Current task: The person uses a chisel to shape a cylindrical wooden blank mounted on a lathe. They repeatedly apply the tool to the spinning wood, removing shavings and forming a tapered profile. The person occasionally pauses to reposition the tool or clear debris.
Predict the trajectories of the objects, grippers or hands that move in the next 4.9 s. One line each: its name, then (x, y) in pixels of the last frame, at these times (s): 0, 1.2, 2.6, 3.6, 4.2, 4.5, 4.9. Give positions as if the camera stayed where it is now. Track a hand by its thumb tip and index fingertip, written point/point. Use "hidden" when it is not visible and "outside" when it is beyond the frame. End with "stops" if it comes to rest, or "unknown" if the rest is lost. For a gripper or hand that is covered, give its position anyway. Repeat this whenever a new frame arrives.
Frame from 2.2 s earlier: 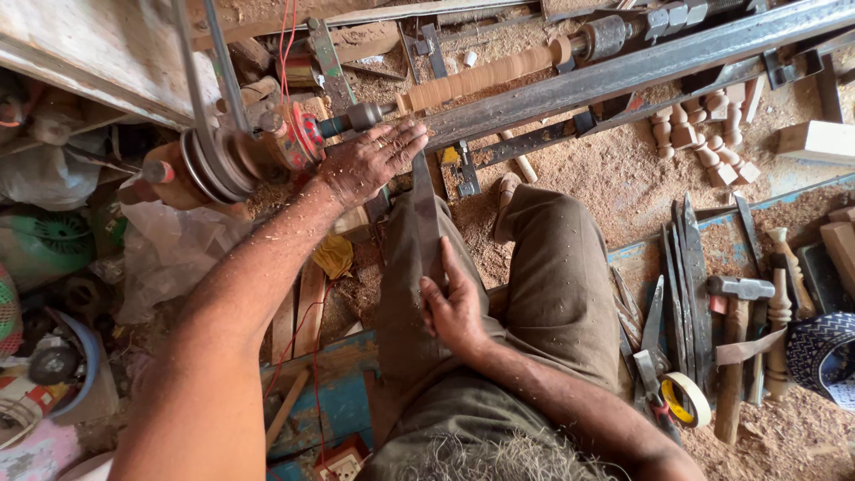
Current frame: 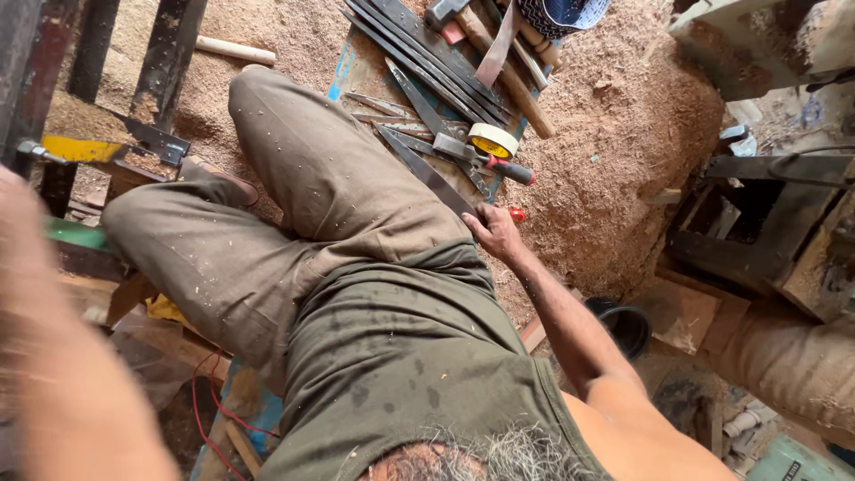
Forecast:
long flat steel chisel: (434, 180) (375, 154) stops
rusty metal divider: (387, 116) hidden (65, 203) (61, 200) (52, 208) (49, 208) (58, 206)
right hand: (456, 209)/(474, 217) (425, 118)/(428, 107) (76, 227)/(37, 166) (80, 217)/(30, 161) (71, 226)/(21, 172) (72, 227)/(27, 174) (91, 222)/(53, 169)

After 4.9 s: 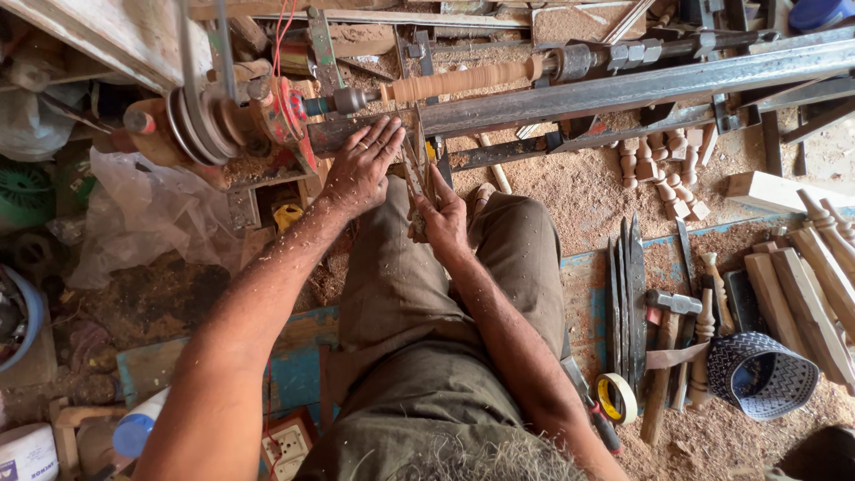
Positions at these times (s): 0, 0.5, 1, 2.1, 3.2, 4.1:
rusty metal divider: (418, 174) (609, 306) (583, 307) (572, 310) stops
left hand: (379, 165)/(404, 124) (434, 245)/(437, 230) (423, 231)/(427, 216) (394, 219)/(404, 210) (358, 202)/(371, 189) (357, 210)/(370, 196)
right hand: (417, 193)/(432, 158) (607, 320)/(602, 332) (570, 358)/(572, 353) (681, 360)/(678, 364) (634, 411)/(644, 416) unknown

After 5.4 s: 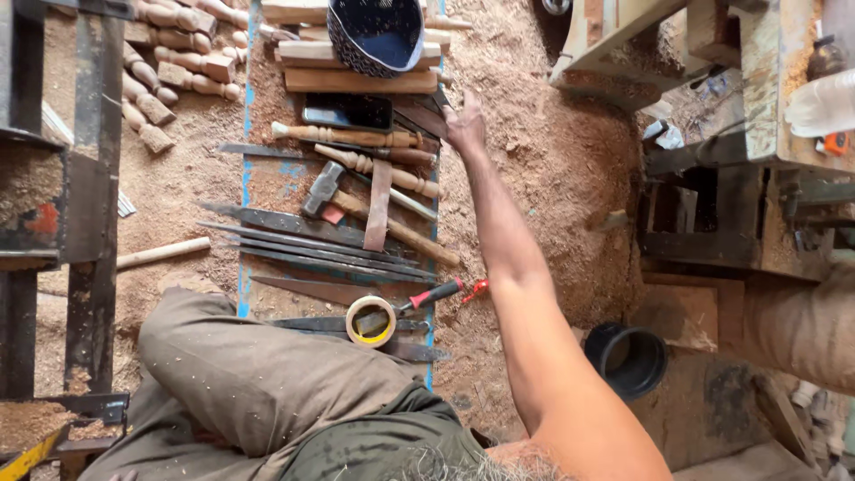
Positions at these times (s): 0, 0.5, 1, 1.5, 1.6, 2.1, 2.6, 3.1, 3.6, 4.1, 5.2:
large steel divider: (427, 114) (468, 121) (384, 250) (82, 440) (70, 439) (51, 437) (35, 427) (45, 427) (344, 200) (330, 193) (330, 193)
roll of masking tape: (370, 321) (370, 321) (370, 321) (370, 321) (370, 321) (370, 321) (370, 321) (370, 321) (370, 321) (357, 329) (355, 290)
left hand: (121, 444)/(94, 432) (115, 463)/(67, 461) (115, 455)/(34, 469) outside outside outside outside outside outside/(163, 467) outside/(144, 477) outside/(143, 463)
right hand: (438, 97)/(454, 82) (480, 133)/(484, 145) (394, 288)/(381, 272) (118, 474)/(68, 416) (101, 472)/(49, 416) (92, 468)/(38, 414) (75, 457)/(16, 402) (68, 446)/(13, 396) (340, 197)/(336, 208) (382, 297)/(371, 280) (418, 350)/(406, 330)

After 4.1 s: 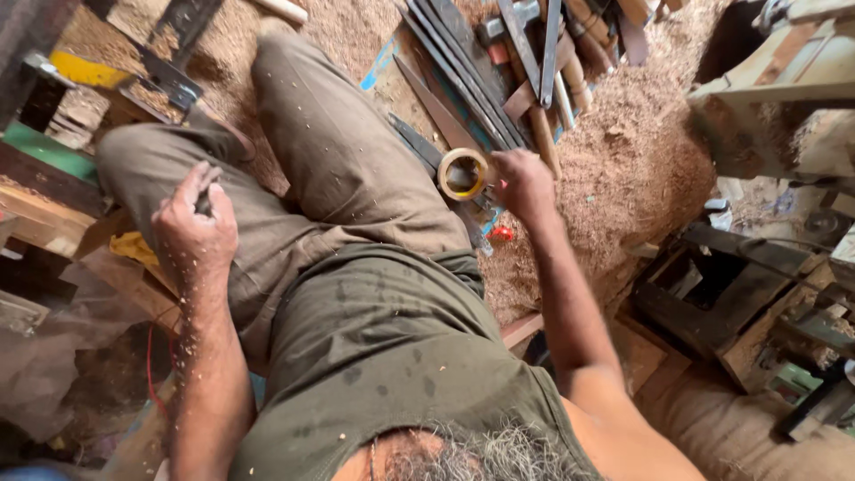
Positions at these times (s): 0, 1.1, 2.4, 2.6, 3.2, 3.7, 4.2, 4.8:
long flat steel chisel: (427, 160) (442, 189) (169, 122) (160, 119) (163, 112) (160, 113) (152, 107) (162, 117)
roll of masking tape: (462, 174) (476, 139) stops
left hand: (212, 188)/(210, 167) (220, 179)/(214, 155) (56, 89)/(57, 29) (51, 82)/(65, 35) (53, 83)/(67, 35) (52, 84)/(73, 32) (56, 84)/(64, 29) (49, 87)/(61, 33)
right hand: (488, 166)/(491, 142) (468, 238)/(471, 214) (245, 177)/(219, 109) (242, 180)/(219, 115) (252, 172)/(230, 107) (250, 179)/(228, 114) (244, 176)/(223, 111) (247, 182)/(225, 120)

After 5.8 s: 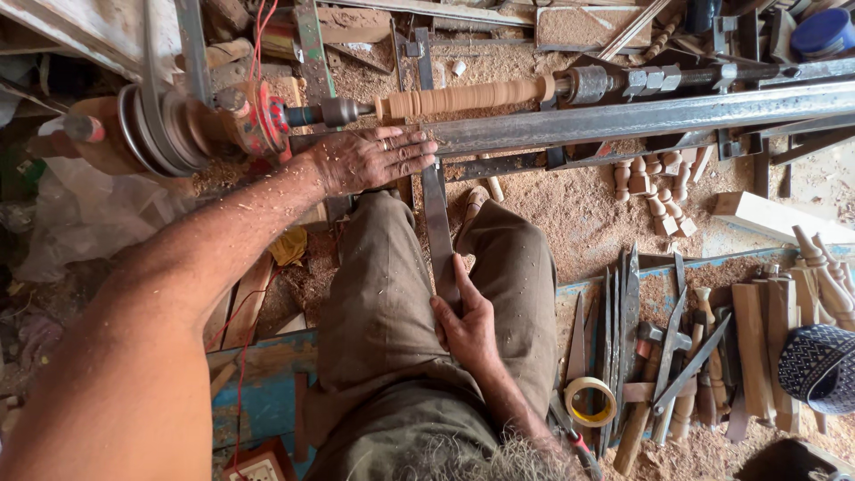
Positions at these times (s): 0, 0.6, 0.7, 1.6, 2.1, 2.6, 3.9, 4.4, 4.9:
long flat steel chisel: (438, 227) (446, 222) (445, 224) (447, 221) (445, 226) (450, 222) (449, 225) (458, 217) (460, 210)
right hand: (433, 299)/(457, 256) (449, 292)/(468, 245) (445, 296)/(466, 249) (449, 293)/(469, 248) (442, 297)/(464, 253) (450, 292)/(471, 247) (449, 293)/(469, 247) (470, 286)/(483, 239) (479, 283)/(489, 235)

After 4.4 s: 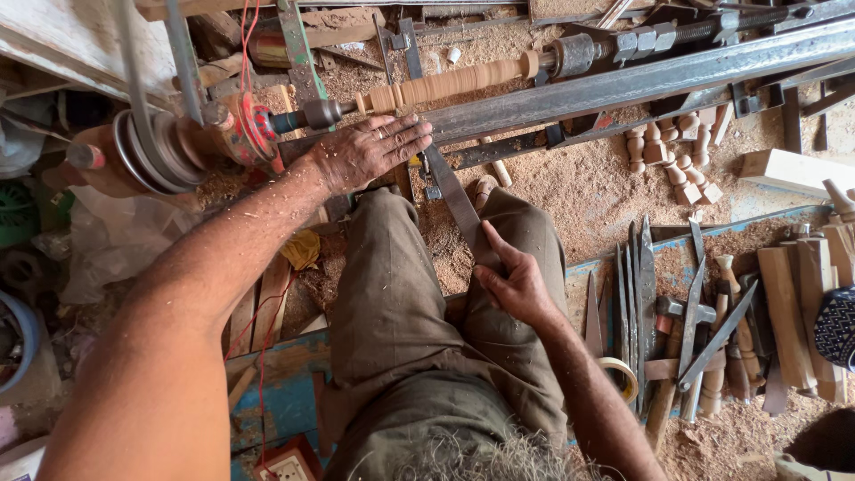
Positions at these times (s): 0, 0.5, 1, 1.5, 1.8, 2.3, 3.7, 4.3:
long flat steel chisel: (457, 203) (459, 196) (498, 196) (502, 195) (498, 194) (492, 194) (488, 197) (509, 193)
left hand: (392, 149)/(430, 136) (384, 155)/(425, 136) (450, 167)/(488, 124) (432, 153)/(483, 125) (432, 148)/(479, 128) (427, 148)/(473, 126) (428, 156)/(483, 126) (431, 154)/(494, 126)
right hand: (476, 271)/(485, 222) (484, 268)/(490, 218) (497, 267)/(519, 223) (511, 267)/(525, 220) (508, 271)/(524, 223) (506, 270)/(520, 222) (492, 275)/(512, 230) (524, 269)/(537, 223)

